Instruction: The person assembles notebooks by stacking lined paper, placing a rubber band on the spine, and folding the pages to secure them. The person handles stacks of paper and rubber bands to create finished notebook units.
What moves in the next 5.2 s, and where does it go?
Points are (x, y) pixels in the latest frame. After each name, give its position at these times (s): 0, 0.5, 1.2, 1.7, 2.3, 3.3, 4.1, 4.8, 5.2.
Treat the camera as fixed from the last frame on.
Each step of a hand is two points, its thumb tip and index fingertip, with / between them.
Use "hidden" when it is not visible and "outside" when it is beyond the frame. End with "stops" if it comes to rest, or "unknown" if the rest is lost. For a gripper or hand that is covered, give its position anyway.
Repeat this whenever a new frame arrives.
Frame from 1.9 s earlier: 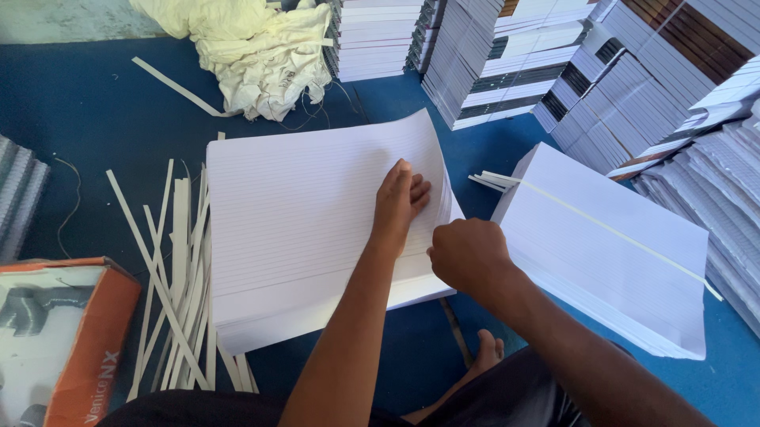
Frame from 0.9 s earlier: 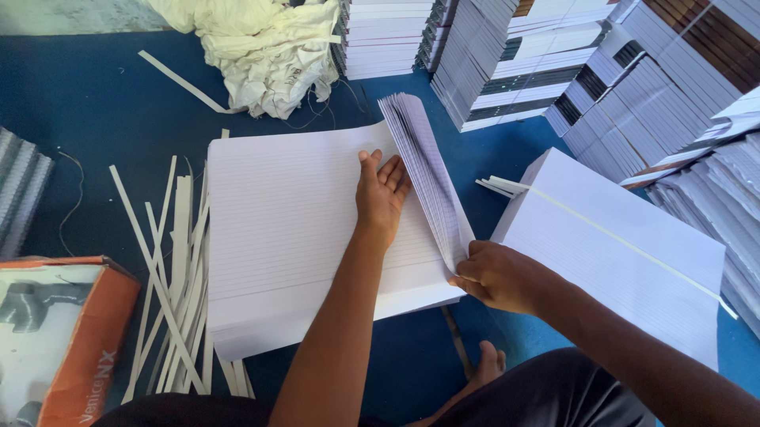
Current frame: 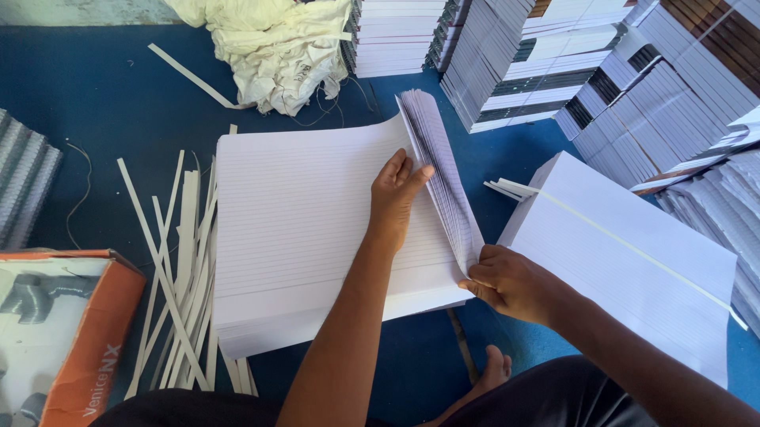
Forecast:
left hand: (432, 170)/(403, 156) (430, 170)/(404, 156) (419, 179)/(380, 139) (437, 177)/(419, 161) (436, 177)/(421, 157) (442, 177)/(422, 160) (435, 180)/(430, 159) stops

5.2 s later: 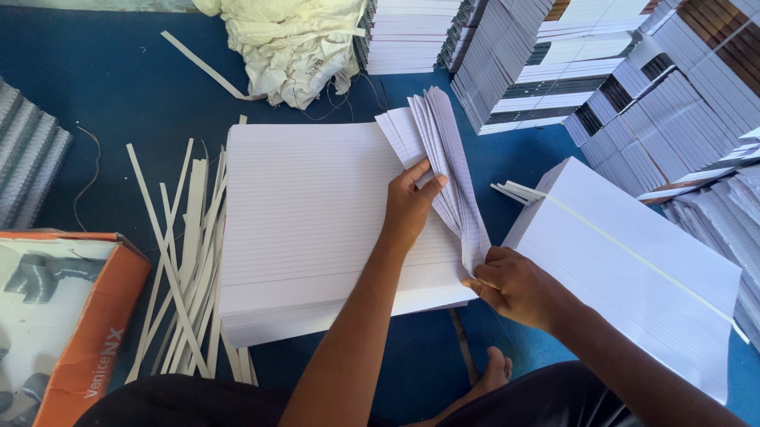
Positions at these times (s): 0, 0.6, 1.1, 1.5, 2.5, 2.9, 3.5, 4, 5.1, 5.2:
left hand: (445, 180)/(439, 158) (431, 187)/(416, 144) (458, 183)/(436, 160) (457, 183)/(436, 159) (449, 186)/(440, 158) (446, 186)/(441, 159) (436, 188)/(430, 151) (458, 179)/(437, 160) (435, 187)/(415, 143) (432, 189)/(411, 139)

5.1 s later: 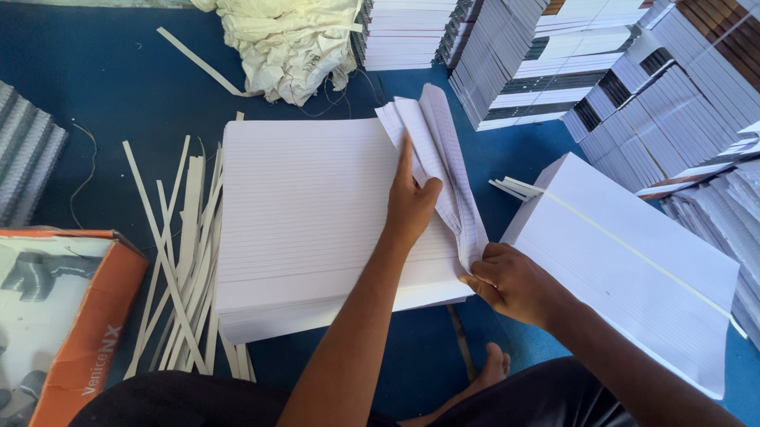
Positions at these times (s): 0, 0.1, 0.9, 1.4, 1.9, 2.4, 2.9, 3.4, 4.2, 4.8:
left hand: (433, 182)/(412, 138) (430, 185)/(408, 135) (436, 163)/(430, 152) (446, 169)/(434, 152) (439, 170)/(440, 155) (429, 174)/(435, 152) (449, 170)/(434, 154) (446, 171)/(437, 154) (429, 174)/(431, 147) (452, 170)/(430, 151)

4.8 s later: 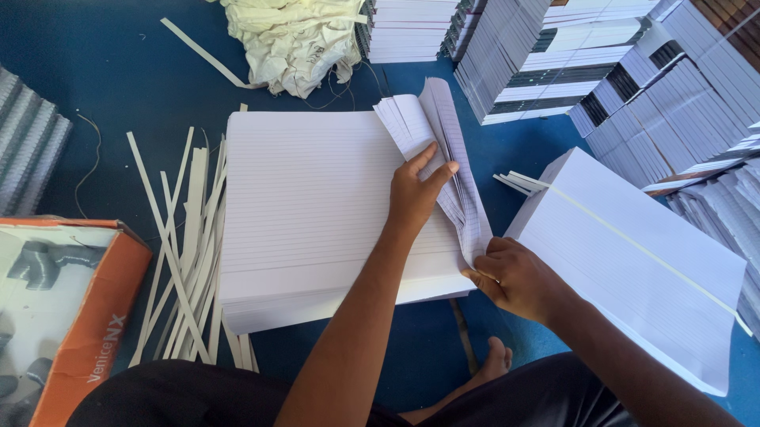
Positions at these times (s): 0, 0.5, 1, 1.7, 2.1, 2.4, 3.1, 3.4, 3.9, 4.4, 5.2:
left hand: (457, 165)/(434, 146) (450, 166)/(437, 145) (435, 173)/(427, 131) (459, 166)/(435, 145) (453, 167)/(435, 146) (451, 168)/(437, 144) (449, 162)/(437, 147) (460, 165)/(436, 146) (453, 167)/(439, 144) (437, 173)/(421, 129) (458, 166)/(437, 147)

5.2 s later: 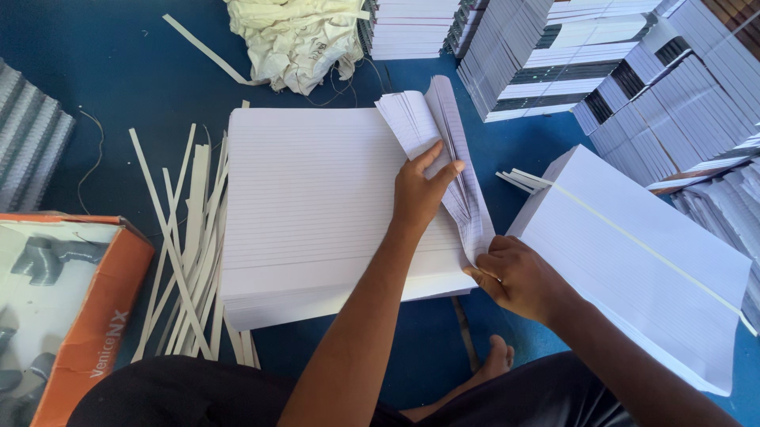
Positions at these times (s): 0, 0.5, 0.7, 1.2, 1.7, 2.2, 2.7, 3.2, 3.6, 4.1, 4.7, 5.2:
left hand: (462, 165)/(440, 145) (455, 166)/(443, 143) (453, 164)/(442, 140) (445, 164)/(446, 142) (464, 164)/(441, 145) (458, 165)/(444, 143) (450, 161)/(445, 133) (438, 156)/(442, 142) (464, 160)/(437, 147) (460, 161)/(436, 145) (447, 166)/(437, 145) (437, 168)/(438, 144)

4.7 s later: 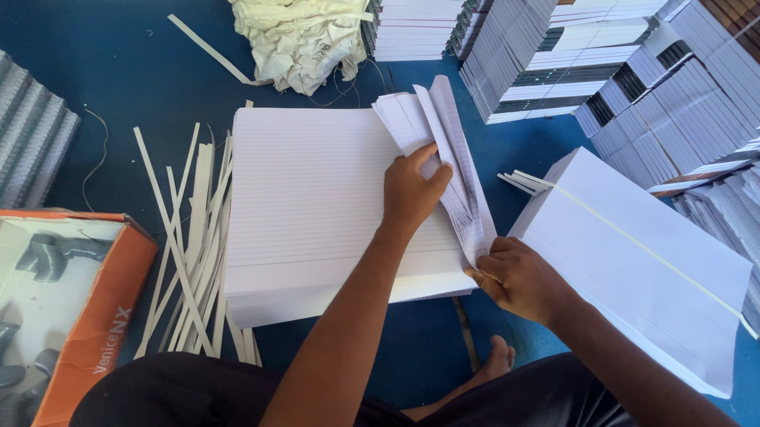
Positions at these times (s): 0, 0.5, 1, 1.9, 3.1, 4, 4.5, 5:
left hand: (449, 167)/(438, 146) (438, 169)/(439, 145) (461, 164)/(436, 147) (444, 170)/(437, 135) (452, 171)/(443, 150) (465, 165)/(445, 151) (462, 168)/(445, 153) (449, 173)/(431, 132)

